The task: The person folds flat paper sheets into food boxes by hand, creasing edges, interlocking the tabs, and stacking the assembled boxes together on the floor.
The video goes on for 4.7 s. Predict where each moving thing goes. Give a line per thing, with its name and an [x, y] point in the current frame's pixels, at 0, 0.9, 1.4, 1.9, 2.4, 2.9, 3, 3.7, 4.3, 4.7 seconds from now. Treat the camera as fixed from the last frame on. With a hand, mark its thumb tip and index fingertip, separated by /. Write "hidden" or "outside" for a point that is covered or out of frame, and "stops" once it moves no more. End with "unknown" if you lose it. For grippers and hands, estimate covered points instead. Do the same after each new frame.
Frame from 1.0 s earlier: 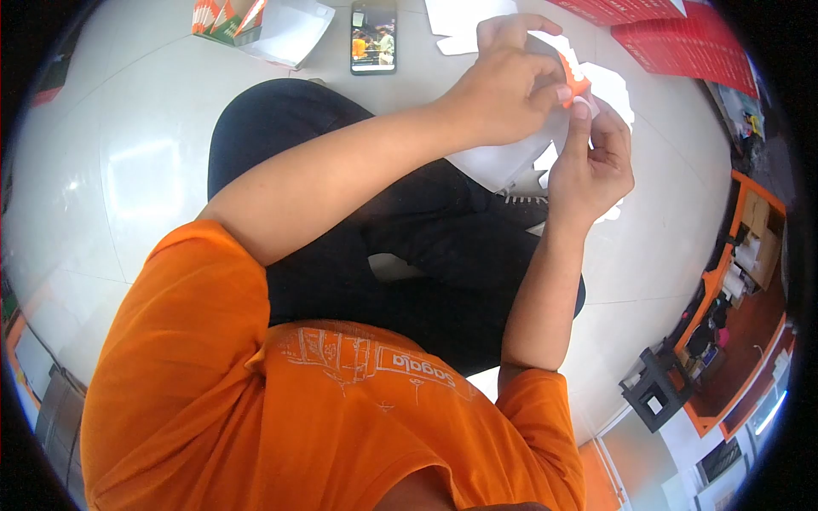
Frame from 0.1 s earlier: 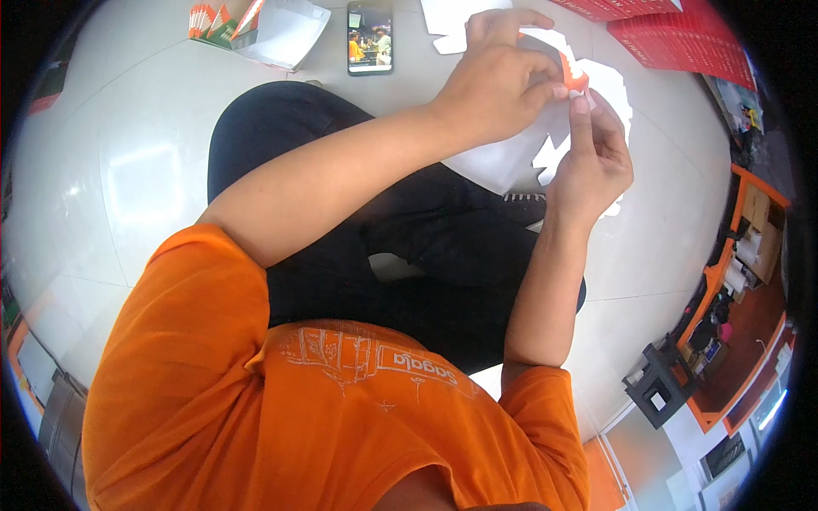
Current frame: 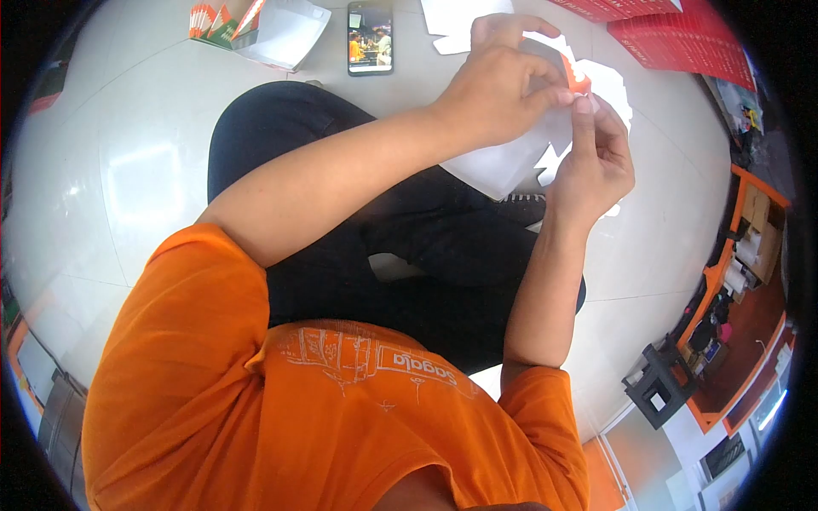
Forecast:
white paper food box with orange and green print: [537, 125] [536, 131] [523, 138] [521, 136] [544, 131] [546, 131] [545, 130] [530, 126] [528, 131] [531, 122]
left hand: [563, 100]/[557, 88] [560, 89]/[562, 78] [566, 99]/[546, 92] [566, 93]/[547, 85] [573, 88]/[561, 80] [570, 94]/[563, 82] [570, 91]/[561, 79] [568, 91]/[567, 79] [572, 93]/[556, 81] [565, 77]/[550, 62]
right hand: [580, 100]/[581, 103] [584, 102]/[598, 103] [569, 99]/[583, 90] [571, 101]/[587, 96] [593, 104]/[597, 98] [603, 110]/[610, 99] [608, 117]/[610, 100] [581, 100]/[581, 91] [567, 98]/[591, 91] [565, 102]/[586, 83]

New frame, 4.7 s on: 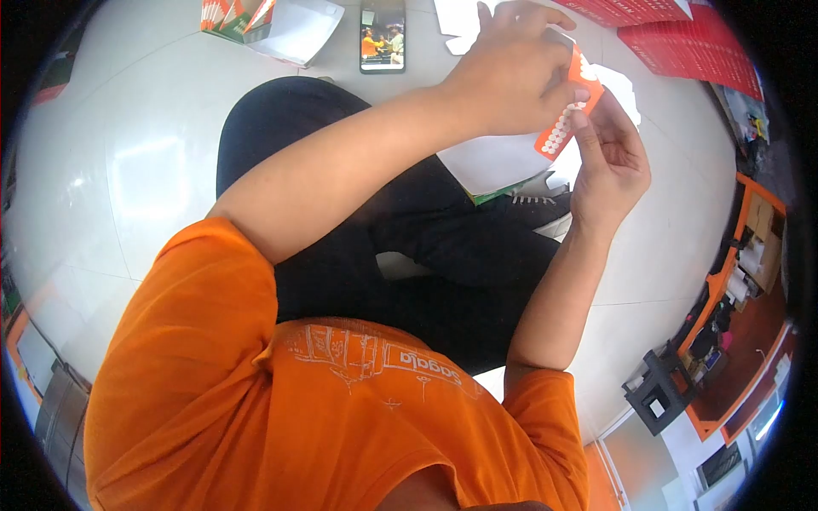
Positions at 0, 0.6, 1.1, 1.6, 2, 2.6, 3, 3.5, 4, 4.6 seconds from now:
white paper food box with orange and green print: [543, 128] [564, 90] [573, 80] [572, 86] [571, 89] [569, 162] [537, 173] [518, 190] [514, 117] outside
left hand: [578, 85]/[563, 70] [583, 109]/[579, 86] [582, 99]/[587, 100] [591, 121]/[591, 107] [585, 116]/[583, 107] [612, 127]/[616, 77] [592, 117]/[568, 114] [591, 105]/[556, 99] [582, 33]/[568, 22] [241, 9]/outside
right hand: [576, 110]/[597, 92] [595, 107]/[608, 92] [606, 115]/[618, 97] [600, 123]/[612, 101] [598, 119]/[609, 99] [652, 139]/[637, 125] [634, 123]/[603, 128] [608, 116]/[589, 116] [470, 147]/[562, 83] [334, 65]/outside

